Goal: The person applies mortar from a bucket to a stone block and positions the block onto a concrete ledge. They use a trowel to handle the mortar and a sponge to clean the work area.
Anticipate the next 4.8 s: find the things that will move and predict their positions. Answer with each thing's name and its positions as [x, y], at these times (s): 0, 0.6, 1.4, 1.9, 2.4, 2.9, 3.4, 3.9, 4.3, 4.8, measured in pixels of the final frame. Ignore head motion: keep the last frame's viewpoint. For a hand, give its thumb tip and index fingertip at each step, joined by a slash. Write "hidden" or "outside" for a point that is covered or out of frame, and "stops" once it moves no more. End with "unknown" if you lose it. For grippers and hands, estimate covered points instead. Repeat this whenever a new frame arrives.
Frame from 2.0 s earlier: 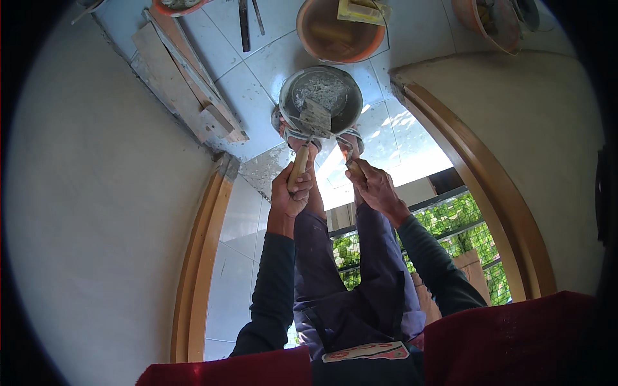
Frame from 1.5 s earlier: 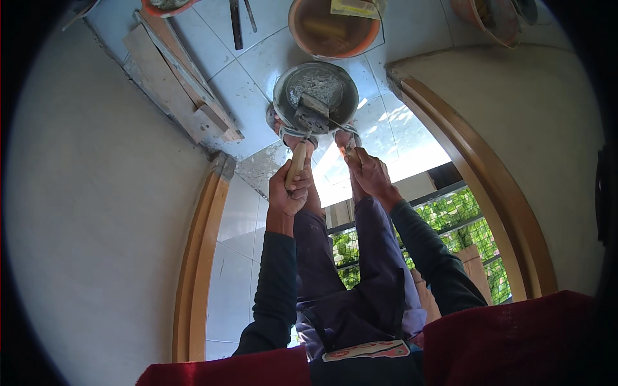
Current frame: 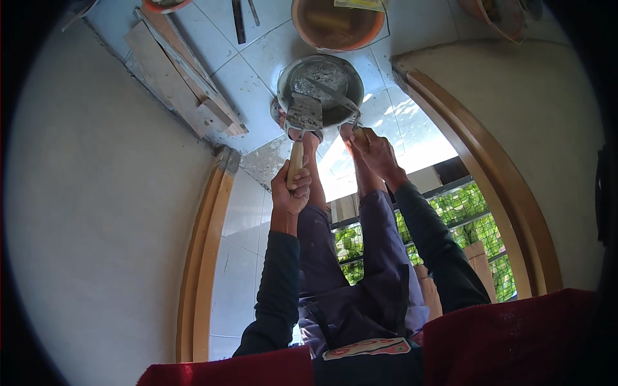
square-bladed trowel with wooden handle: [301, 131] [306, 128] [323, 132] [302, 131] [312, 133] [311, 140] [306, 138] [321, 128] [308, 119] [312, 125]
pointed trowel with wooden handle: [350, 106] [344, 120] [350, 100] [344, 113] [345, 106] [347, 104] [359, 102] [354, 121] [342, 125] [346, 118]
left hand: [286, 159]/[307, 157] [294, 154]/[313, 150] [299, 162]/[319, 161] [295, 159]/[314, 153] [299, 163]/[319, 159] [296, 170]/[316, 169] [308, 166]/[301, 158] [315, 155]/[302, 144] [292, 144]/[285, 132] [292, 148]/[284, 138]
right hand: [352, 140]/[360, 137] [348, 149]/[356, 140] [347, 126]/[356, 119] [350, 152]/[357, 147] [349, 139]/[358, 131] [353, 140]/[358, 135] [368, 138]/[375, 133] [358, 137]/[363, 128] [358, 148]/[359, 134] [353, 135]/[357, 126]

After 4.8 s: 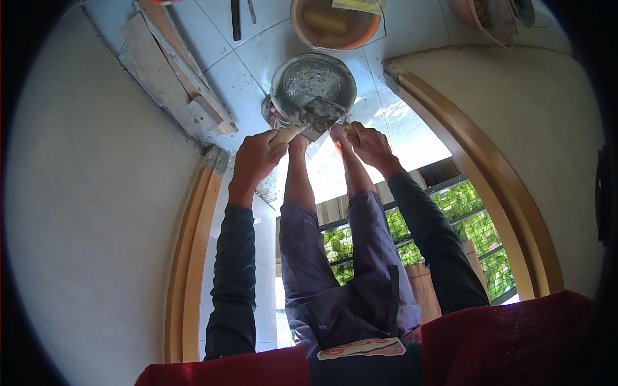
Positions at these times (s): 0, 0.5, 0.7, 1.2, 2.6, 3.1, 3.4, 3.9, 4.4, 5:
square-bladed trowel with wooden handle: [304, 124] [293, 39] [301, 23] [294, 20] [313, 12] [313, 12] [313, 12] [302, 14] [340, 29] [268, 344]
pointed trowel with wooden handle: [338, 118] [348, 111] [348, 113] [347, 109] [323, 107] [322, 137] [342, 100] [314, 110] [314, 110] hidden
light gray stone block: [204, 113] [204, 113] [204, 113] [204, 113] [229, 179] [255, 268] [260, 281] [290, 234] [261, 274] outside
left hand: [284, 145]/[276, 136] [280, 65]/[271, 48] [290, 37]/[285, 25] [278, 32]/[263, 13] [245, 173]/[247, 173] [270, 253]/[276, 229] [274, 270]/[277, 241] [294, 239]/[301, 224] [276, 271]/[282, 251] [300, 385]/[289, 368]
right hand: [345, 135]/[349, 127] [350, 142]/[354, 140] [348, 145]/[352, 145] [348, 141]/[353, 138] [345, 124]/[360, 124] [343, 136]/[359, 147] [354, 117]/[362, 108] [290, 12]/[282, 31] [331, 11]/[328, 27] outside/[309, 350]

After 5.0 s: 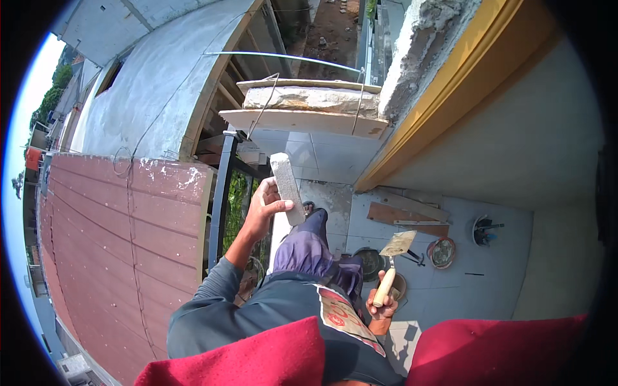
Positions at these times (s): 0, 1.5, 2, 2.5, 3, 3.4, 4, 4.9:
square-bladed trowel with wooden handle: [392, 261] [217, 41] [232, 46] [241, 49] [237, 54] [223, 57] [243, 28] [258, 60]
light gray stone block: [287, 188] [216, 83] [220, 82] [224, 89] [233, 97] [229, 94] [224, 74] [234, 93]
left hand: [289, 204]/[282, 182] [222, 90]/[227, 76] [238, 101]/[229, 92] [240, 112]/[231, 102] [238, 117]/[245, 113] [232, 112]/[239, 110] [228, 86]/[226, 57] [239, 113]/[245, 111]
right hand: [390, 298]/[381, 275] [224, 72]/[237, 60] [231, 71]/[251, 73] [237, 81]/[257, 77] [237, 83]/[256, 77] [229, 82]/[247, 74] [238, 62]/[255, 56] [248, 94]/[264, 89]

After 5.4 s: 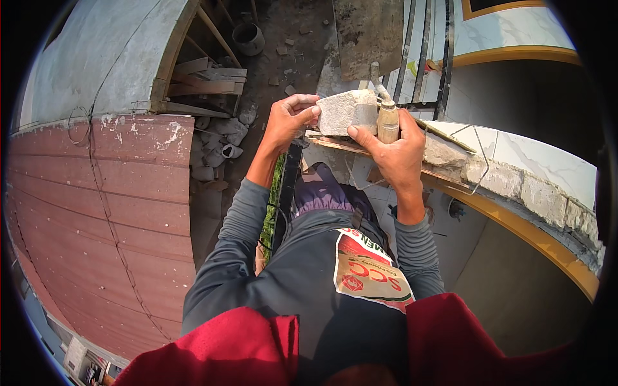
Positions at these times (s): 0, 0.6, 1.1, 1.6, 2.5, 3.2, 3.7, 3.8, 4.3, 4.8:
square-bladed trowel with wooden handle: [375, 69] [353, 73] [345, 76] [344, 81] [418, 80] [417, 58] [401, 54] [402, 60] [387, 32] [445, 63]
light gray stone block: [347, 113] [344, 116] [341, 116] [342, 117] [367, 95] [318, 71] [326, 83] [330, 83] [342, 97] [357, 72]
left hand: [317, 108]/[317, 100] [325, 108]/[328, 100] [324, 110]/[329, 103] [315, 113]/[329, 100] [294, 96]/[307, 70] [312, 64]/[302, 29] [312, 54]/[325, 26] [312, 53]/[322, 25] [359, 92]/[355, 42] [325, 93]/[304, 33]
right hand: [354, 129]/[377, 117] [346, 125]/[372, 97] [339, 127]/[365, 97] [339, 127]/[366, 100] [412, 126]/[407, 96] [394, 104]/[406, 90] [375, 104]/[392, 89] [376, 113]/[392, 98] [371, 97]/[394, 74] [400, 75]/[420, 72]

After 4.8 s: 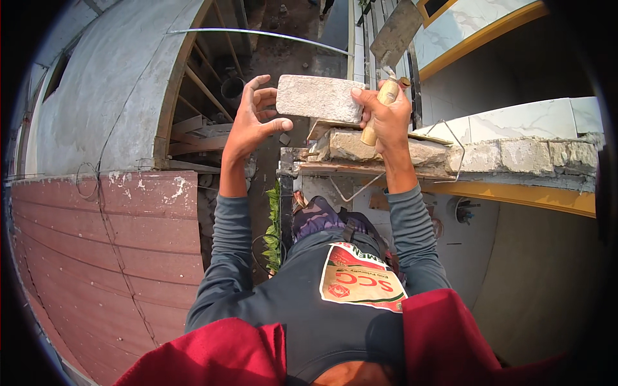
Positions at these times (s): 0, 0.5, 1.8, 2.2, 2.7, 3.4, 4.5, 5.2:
square-bladed trowel with wooden handle: [388, 69] [358, 82] [304, 80] [299, 94] [300, 101] [303, 95] [360, 53] [307, 200]
light gray stone block: [320, 99] [304, 86] [308, 135] [310, 142] [314, 146] [312, 145] [265, 175] [268, 211]
left hand: [297, 122]/[273, 78] [300, 98]/[283, 65] [298, 144]/[299, 125] [301, 148]/[302, 130] [302, 156]/[308, 133] [299, 146]/[308, 131] [285, 185]/[251, 168] [284, 210]/[261, 217]
right hand: [353, 92]/[372, 85] [346, 96]/[352, 100] [310, 125]/[327, 102] [309, 137]/[323, 118] [312, 137]/[328, 123] [313, 136]/[326, 118] [354, 74]/[358, 62] [324, 230]/[330, 214]

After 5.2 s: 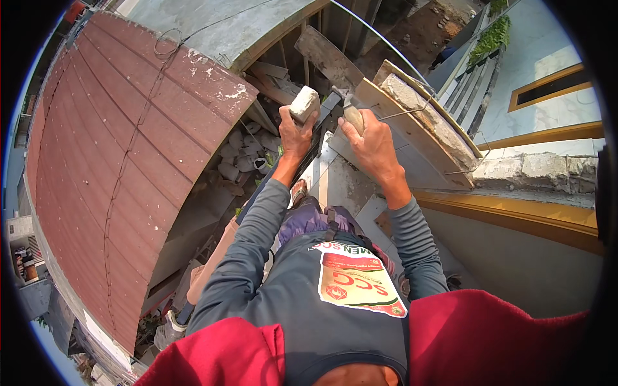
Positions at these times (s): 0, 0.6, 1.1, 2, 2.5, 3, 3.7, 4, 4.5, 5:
square-bladed trowel with wooden handle: [346, 89] [426, 88] [435, 85] [429, 80] [440, 73] [458, 76] [442, 75] [454, 79] [446, 66] [441, 71]
light gray stone block: [304, 105] [354, 67] [403, 73] [407, 78] [412, 80] [407, 78] [410, 80] stops
left hand: [317, 113]/[295, 108] [365, 77]/[343, 63] [407, 86]/[395, 69] [411, 89]/[402, 74] [410, 91]/[401, 75] [407, 90]/[400, 75] [405, 92]/[400, 73] stops
right hand: [343, 121]/[355, 119] [411, 109]/[419, 116] [416, 106]/[428, 114] [415, 100]/[427, 108] [414, 98]/[427, 105] [423, 94]/[431, 107] [409, 97]/[421, 108] [415, 92]/[424, 105] stops

